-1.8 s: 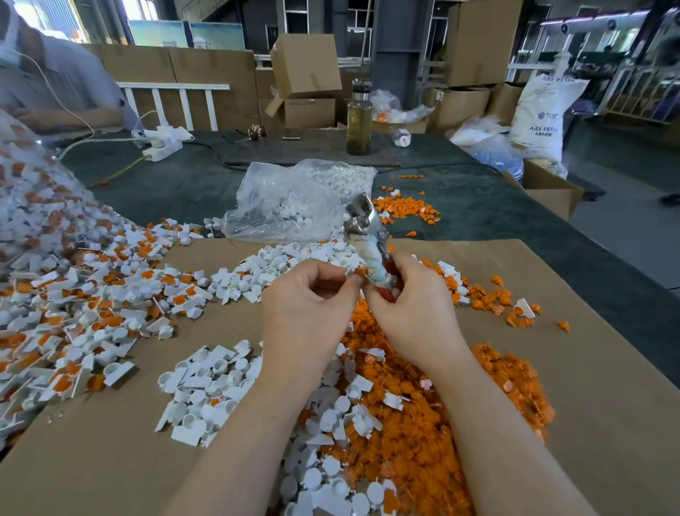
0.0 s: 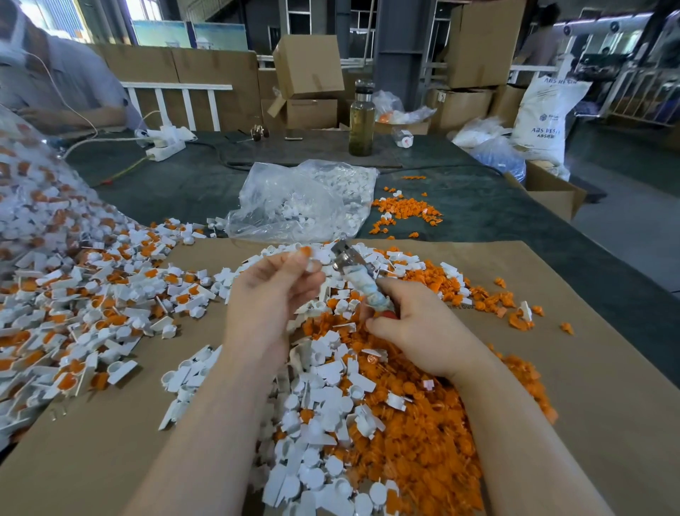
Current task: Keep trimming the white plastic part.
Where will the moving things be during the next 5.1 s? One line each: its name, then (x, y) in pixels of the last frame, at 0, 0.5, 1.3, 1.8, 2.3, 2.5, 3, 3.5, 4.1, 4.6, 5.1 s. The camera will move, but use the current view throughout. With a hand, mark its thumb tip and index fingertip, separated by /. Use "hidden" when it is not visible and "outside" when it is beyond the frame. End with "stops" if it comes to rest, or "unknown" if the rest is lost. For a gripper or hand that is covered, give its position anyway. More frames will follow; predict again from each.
metal pliers with taped handle: (359, 277) (393, 266) (362, 293) (370, 292) (368, 287) (375, 266) (396, 244) (399, 242) (393, 246) (394, 242) (383, 245)
white plastic part with orange insert: hidden hidden hidden (304, 308) (306, 289) (318, 283) (335, 283) (347, 282) (349, 275) (352, 272) (352, 271)
right hand: (365, 317)/(362, 316) (388, 296)/(392, 297) (371, 315)/(377, 298) (374, 312)/(386, 297) (377, 306)/(388, 304) (377, 292)/(381, 299) (363, 285)/(374, 278) (371, 266)/(371, 278) (365, 281)/(370, 284) (366, 274)/(374, 272) (365, 278)/(377, 282)

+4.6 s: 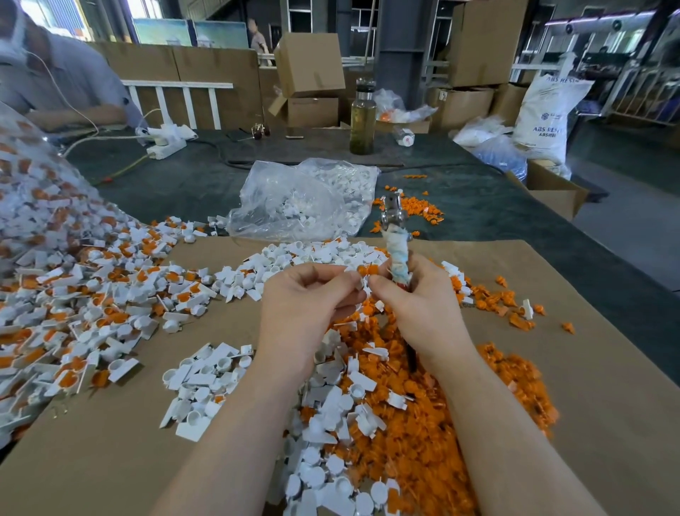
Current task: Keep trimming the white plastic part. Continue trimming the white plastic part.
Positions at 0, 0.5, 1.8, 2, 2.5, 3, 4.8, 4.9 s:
metal pliers with taped handle: (395, 240) (384, 244) (382, 246) (380, 246) (365, 257) (380, 254) (356, 279) (355, 279)
white plastic part with orange insert: (353, 270) (353, 269) (358, 270) (359, 274) (350, 274) (336, 261) (322, 255) (322, 255)
left hand: (355, 276)/(354, 274) (353, 270)/(350, 272) (358, 273)/(361, 271) (359, 276)/(366, 275) (349, 268)/(346, 274) (332, 257)/(332, 262) (315, 252)/(322, 256) (315, 252)/(322, 256)
right hand: (367, 272)/(376, 270) (366, 276)/(378, 280) (366, 281)/(378, 286) (367, 283)/(379, 287) (352, 290)/(363, 288) (357, 284)/(363, 287) (357, 315)/(349, 316) (360, 315)/(352, 316)

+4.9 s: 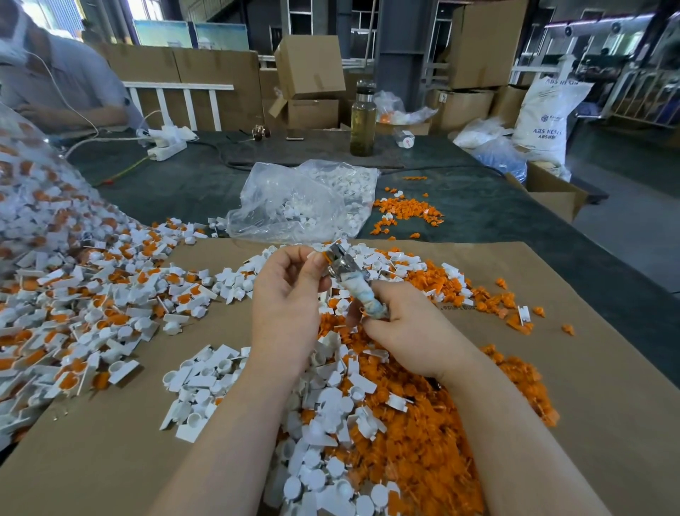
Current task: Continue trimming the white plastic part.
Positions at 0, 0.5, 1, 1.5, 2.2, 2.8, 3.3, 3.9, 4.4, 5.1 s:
metal pliers with taped handle: (356, 281) (383, 271) (383, 293) (374, 302) (389, 255) (383, 248) (388, 246) (383, 247) (382, 258) (380, 249)
white plastic part with orange insert: (323, 256) (175, 273) hidden hidden hidden hidden hidden hidden hidden hidden
white plastic part with orange insert: hidden hidden hidden hidden (324, 273) (348, 276) (357, 275) (360, 276) (343, 270) (352, 273)
left hand: (316, 254)/(323, 258) (174, 278)/(185, 268) (165, 262)/(178, 254) (302, 309)/(306, 291) (325, 274)/(325, 272) (353, 276)/(346, 274) (359, 279)/(361, 273) (360, 281)/(366, 277) (342, 268)/(336, 269) (351, 273)/(346, 274)
right hand: (360, 317)/(353, 318) (379, 294)/(394, 304) (393, 316)/(397, 309) (384, 321)/(388, 302) (373, 283)/(370, 271) (366, 282)/(375, 269) (364, 278)/(378, 261) (365, 280)/(378, 265) (369, 293)/(372, 284) (359, 274)/(366, 275)

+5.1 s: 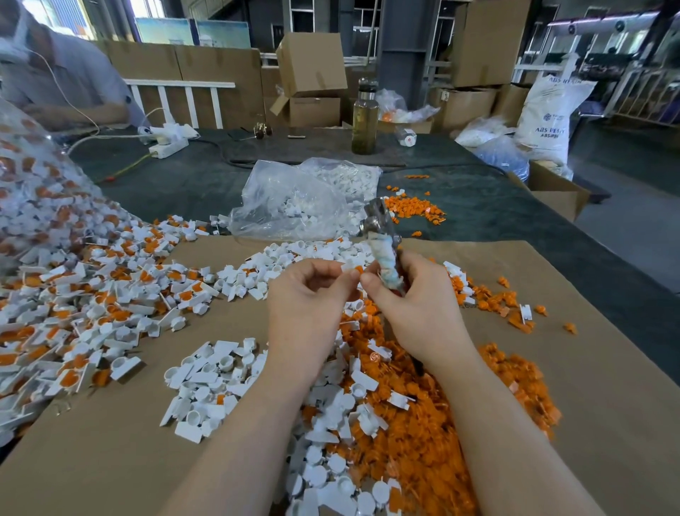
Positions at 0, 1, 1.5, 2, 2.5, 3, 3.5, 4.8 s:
metal pliers with taped handle: (382, 247) (364, 278) (358, 279) (375, 273) (387, 283) (371, 298) (378, 288) (396, 241)
white plastic part with orange insert: (354, 270) (328, 254) (324, 254) (248, 254) hidden hidden hidden hidden
left hand: (353, 270)/(348, 272) (331, 256)/(329, 257) (325, 256)/(325, 257) (252, 257)/(257, 257) (158, 281)/(156, 267) (310, 312)/(311, 301) (303, 314)/(309, 313) (330, 260)/(328, 262)
right hand: (361, 272)/(368, 272) (351, 316)/(358, 310) (354, 312)/(350, 312) (366, 301)/(379, 302) (391, 306)/(401, 306) (375, 321)/(385, 312) (382, 310)/(392, 306) (369, 268)/(372, 260)

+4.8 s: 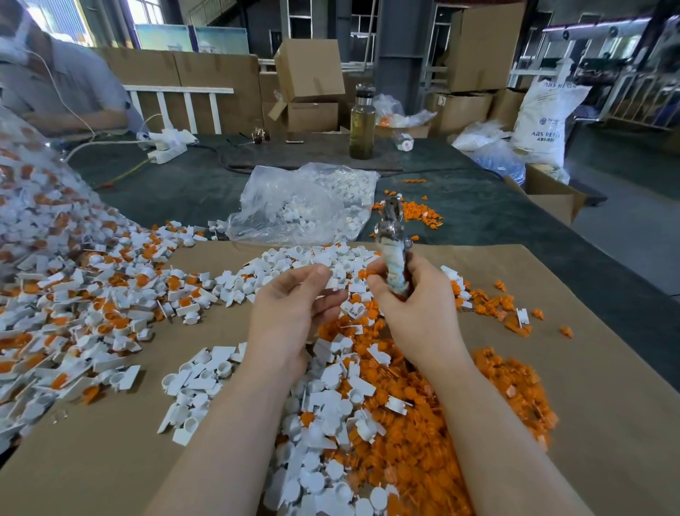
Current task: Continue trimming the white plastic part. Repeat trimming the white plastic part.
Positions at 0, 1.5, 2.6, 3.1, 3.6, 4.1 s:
metal pliers with taped handle: (393, 247) (385, 250) (387, 267) (384, 256) (379, 255) (366, 286)
white plastic part with orange insert: (327, 270) (354, 273) (333, 265) (346, 274) (354, 279) (327, 262)
left hand: (328, 265)/(326, 268) (362, 275)/(358, 268) (336, 265)/(331, 263) (349, 273)/(342, 272) (354, 277)/(352, 279) (330, 264)/(326, 260)
right hand: (367, 273)/(370, 266) (364, 275)/(374, 271) (372, 306)/(372, 295) (362, 285)/(366, 283) (358, 282)/(365, 271) (352, 322)/(354, 304)

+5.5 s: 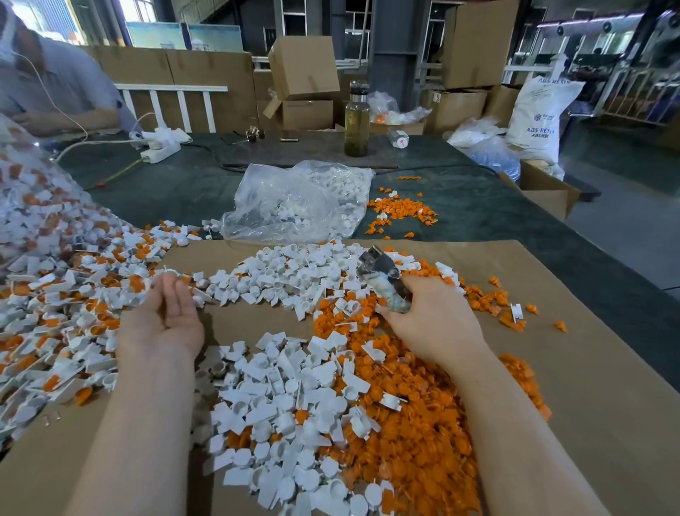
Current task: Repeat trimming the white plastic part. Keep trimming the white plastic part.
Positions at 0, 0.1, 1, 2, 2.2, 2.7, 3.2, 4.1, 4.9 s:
metal pliers with taped handle: (384, 279) (380, 284) (354, 300) (390, 245) (388, 245) (381, 247) (378, 247) (379, 262) (372, 255)
white plastic part with orange insert: hidden hidden hidden (336, 281) (342, 280) (346, 272) (347, 268) (338, 263) (339, 276)
left hand: (157, 288)/(160, 276) (146, 288)/(148, 279) (311, 315)/(300, 303) (349, 286)/(342, 285) (351, 286)/(345, 284) (354, 279)/(351, 277) (352, 274)/(346, 273) (336, 261)/(332, 265) (339, 280)/(339, 279)
right hand: (382, 300)/(400, 309) (378, 306)/(394, 311) (364, 323)/(365, 305) (366, 268)/(372, 268) (362, 268)/(368, 266) (358, 268)/(365, 270) (355, 269)/(364, 271) (361, 293)/(367, 287) (371, 285)/(378, 278)

